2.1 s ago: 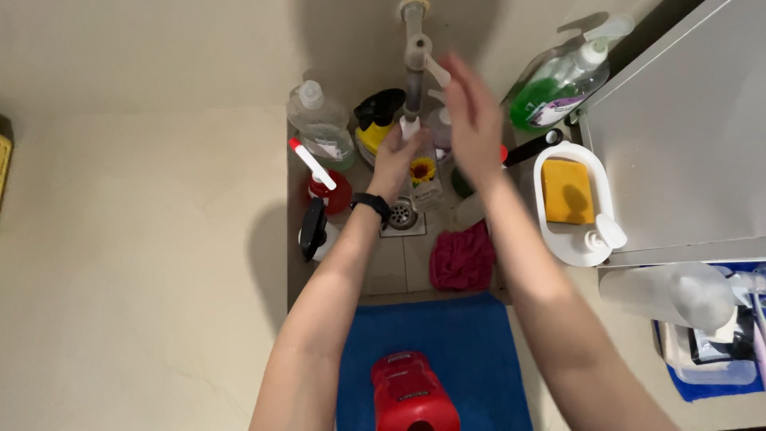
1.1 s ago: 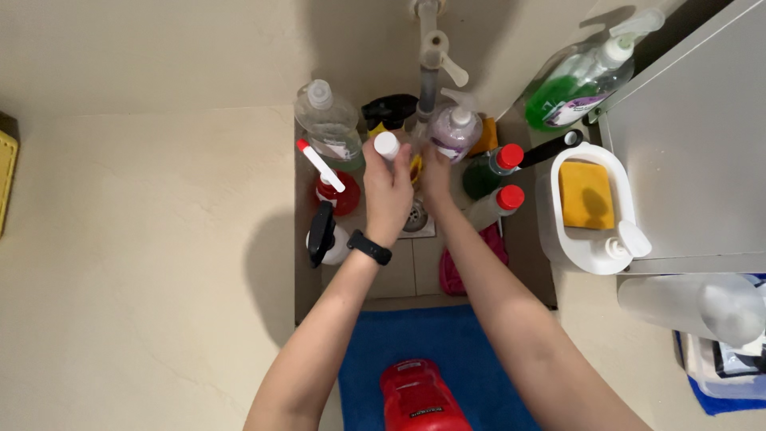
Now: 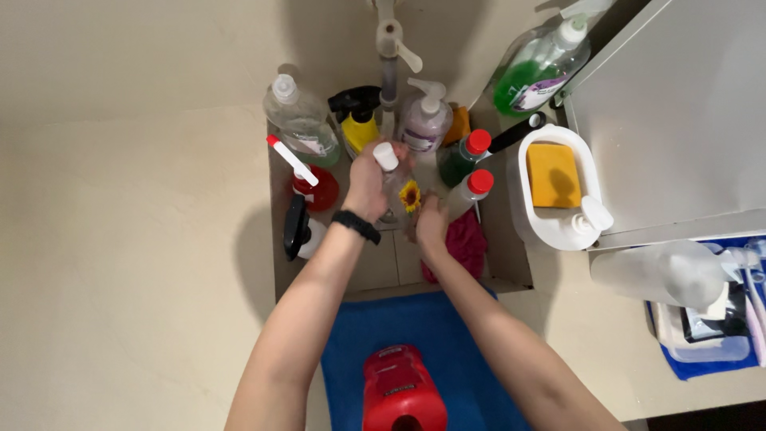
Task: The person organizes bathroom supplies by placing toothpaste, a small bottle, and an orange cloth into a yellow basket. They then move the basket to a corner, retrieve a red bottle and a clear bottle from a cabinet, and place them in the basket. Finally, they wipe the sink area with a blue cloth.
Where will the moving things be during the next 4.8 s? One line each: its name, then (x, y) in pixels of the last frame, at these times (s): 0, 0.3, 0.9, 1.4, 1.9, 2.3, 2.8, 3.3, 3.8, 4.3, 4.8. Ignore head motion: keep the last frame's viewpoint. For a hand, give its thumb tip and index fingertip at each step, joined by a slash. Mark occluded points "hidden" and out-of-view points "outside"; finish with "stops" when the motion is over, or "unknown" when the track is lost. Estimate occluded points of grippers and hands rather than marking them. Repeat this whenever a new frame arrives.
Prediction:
clear bottle with sunflower label and white cap: (400, 189) (406, 204) (443, 253) (476, 350) (476, 340) stops
red bottle with black cap: (401, 390) (401, 390) (401, 390) (401, 390) (383, 314) (396, 186) (396, 186) (389, 155) (399, 174) (396, 160) (375, 181)
left hand: (379, 139)/(395, 150) (391, 171)/(412, 166) (417, 211)/(424, 195) (368, 396)/(402, 315) (400, 355)/(402, 314) (405, 184)/(382, 148) (403, 178)/(391, 148) (393, 149)/(383, 133) (401, 150)/(391, 136) (407, 174)/(369, 146) (393, 193)/(354, 170)
right hand: (433, 188)/(419, 206) (436, 194)/(417, 199) (429, 281)/(451, 243) (466, 367)/(479, 335) (514, 322)/(485, 284) (403, 162)/(417, 129) (389, 111)/(389, 117) (395, 159)/(411, 130) (424, 165)/(406, 163) (404, 165)/(384, 163) (387, 137)/(386, 131)

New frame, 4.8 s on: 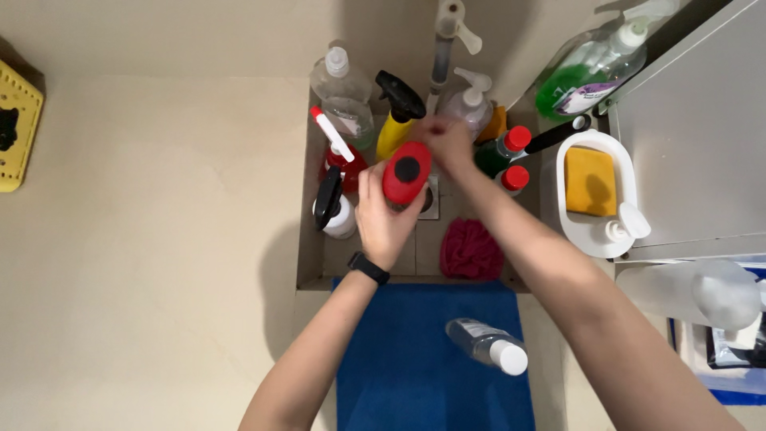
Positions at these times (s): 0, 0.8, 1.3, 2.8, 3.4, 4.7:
clear bottle with sunflower label and white cap: (485, 344) (485, 344) (485, 344) (485, 344) (501, 350) (522, 360)
red bottle with black cap: (407, 175) (433, 217) (461, 285) (433, 339) (429, 358) (447, 391)
left hand: (424, 189)/(388, 161) (443, 235)/(417, 202) (478, 316)/(447, 268) (411, 282)/(438, 240) (441, 399)/(421, 351) outside/(438, 418)
right hand: (420, 133)/(420, 127) (473, 206)/(454, 196) (480, 282)/(452, 257) (499, 282)/(466, 252) (493, 378)/(506, 349) (526, 392)/(543, 359)

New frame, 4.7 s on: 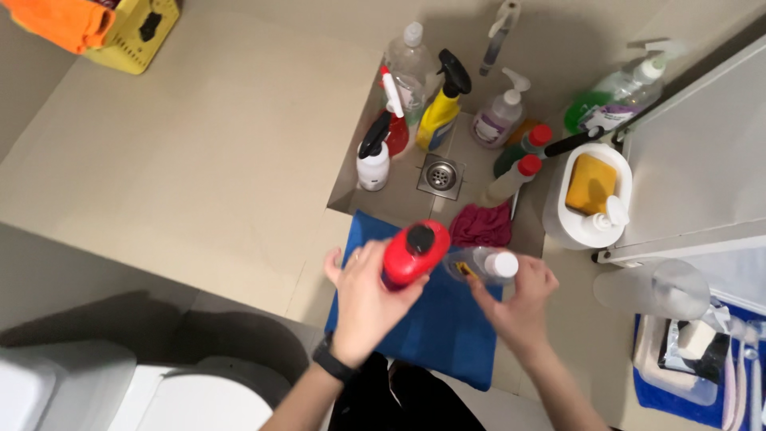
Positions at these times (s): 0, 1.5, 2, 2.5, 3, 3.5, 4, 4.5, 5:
clear bottle with sunflower label and white cap: (479, 265) hidden outside outside outside outside outside outside outside
red bottle with black cap: (414, 254) outside outside outside outside outside outside outside outside
left hand: (425, 280)/(402, 245) outside outside outside outside outside outside outside outside

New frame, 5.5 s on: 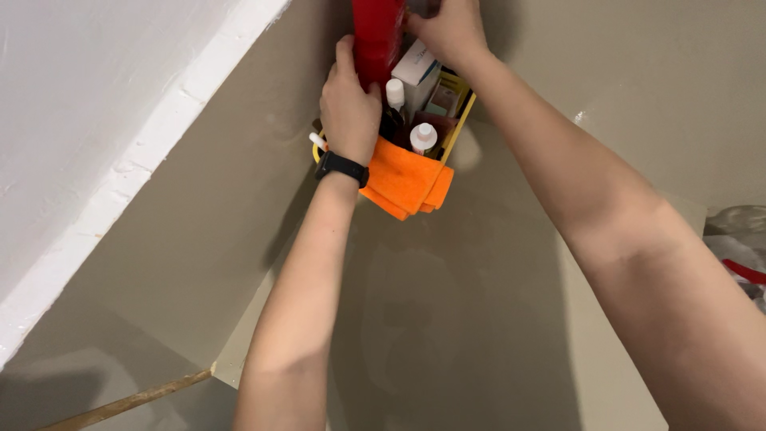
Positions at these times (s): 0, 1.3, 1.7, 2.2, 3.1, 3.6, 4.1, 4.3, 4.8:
clear bottle with sunflower label and white cap: (415, 12) (406, 42) (443, 64) hidden hidden hidden hidden hidden hidden
red bottle with black cap: (377, 41) (357, 67) (336, 51) (336, 51) hidden hidden hidden hidden hidden
left hand: (370, 81)/(351, 33) (354, 95)/(338, 72) (384, 148)/(374, 134) outside outside outside outside outside outside
right hand: (412, 17)/outside (424, 43)/(430, 38) (535, 135)/(538, 130) outside outside outside outside outside outside

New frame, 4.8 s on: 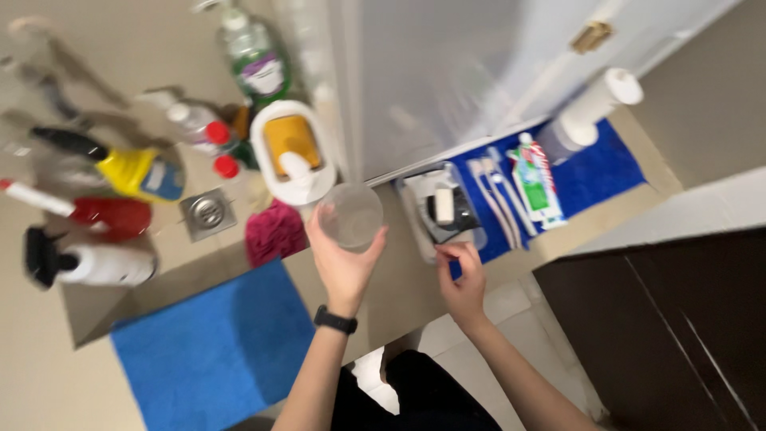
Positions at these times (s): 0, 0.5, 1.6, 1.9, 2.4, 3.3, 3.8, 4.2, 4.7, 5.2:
translucent plastic cup: (351, 217) (204, 230) (204, 200) (193, 183) (213, 147) (200, 161) (194, 156) (203, 171) (209, 191) (213, 207)
white faucet handle: outside outside outside outside outside (89, 64) stops
yellow spray bottle with black trigger: (129, 170) (129, 170) (136, 138) (130, 139) stops
left hand: (381, 230)/(323, 203) (230, 247)/(163, 230) (208, 205)/(175, 197) (197, 186)/(164, 178) (149, 120)/(188, 119) (189, 190)/(203, 183) (202, 196)/(221, 195) (173, 176)/(203, 175) (182, 188)/(172, 206) (242, 271)/(242, 269)
right hand: (438, 254)/(439, 250) (201, 219)/(193, 198) (140, 139)/(157, 116) (155, 103)/(153, 92) (68, 55)/(32, 22) (173, 170)/(189, 128) (180, 168)/(168, 130) (188, 164)/(179, 135) (197, 149)/(219, 166) (196, 167)/(220, 181)

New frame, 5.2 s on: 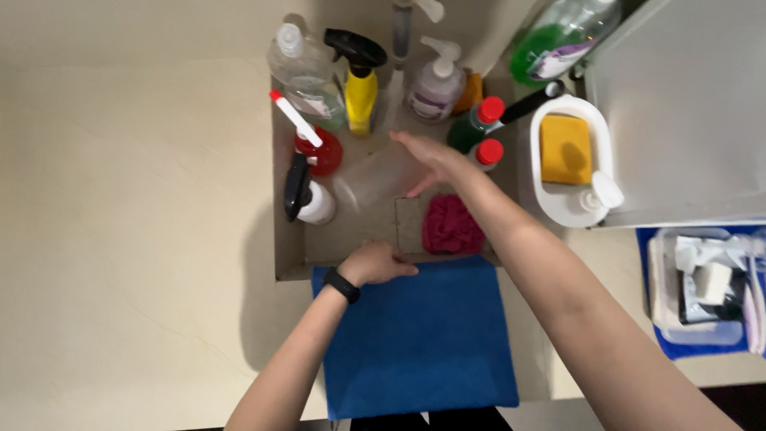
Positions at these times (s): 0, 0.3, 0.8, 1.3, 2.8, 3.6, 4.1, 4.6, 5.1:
blue cloth: (416, 339) (431, 348) (424, 247) (452, 180) (379, 92) (384, 114) (374, 98) (384, 103) (383, 121)
translucent plastic cup: (381, 176) (387, 180) (454, 252) (611, 259) (598, 237) stops
left hand: (414, 267)/(403, 258) (415, 267)/(410, 264) (355, 159)/(359, 159) (381, 119)/(382, 113) (363, 111)/(373, 113) (380, 80)/(377, 80) (368, 113)/(384, 114) (368, 109)/(379, 110) (376, 131)/(363, 131)
right hand: (394, 133)/(398, 150) (425, 167)/(391, 200) (482, 228)/(482, 181) (591, 277)/(635, 226) (394, 66)/(390, 79) (404, 110)/(390, 118) (374, 91)/(381, 105) (399, 84)/(403, 89) (396, 88)/(400, 97)

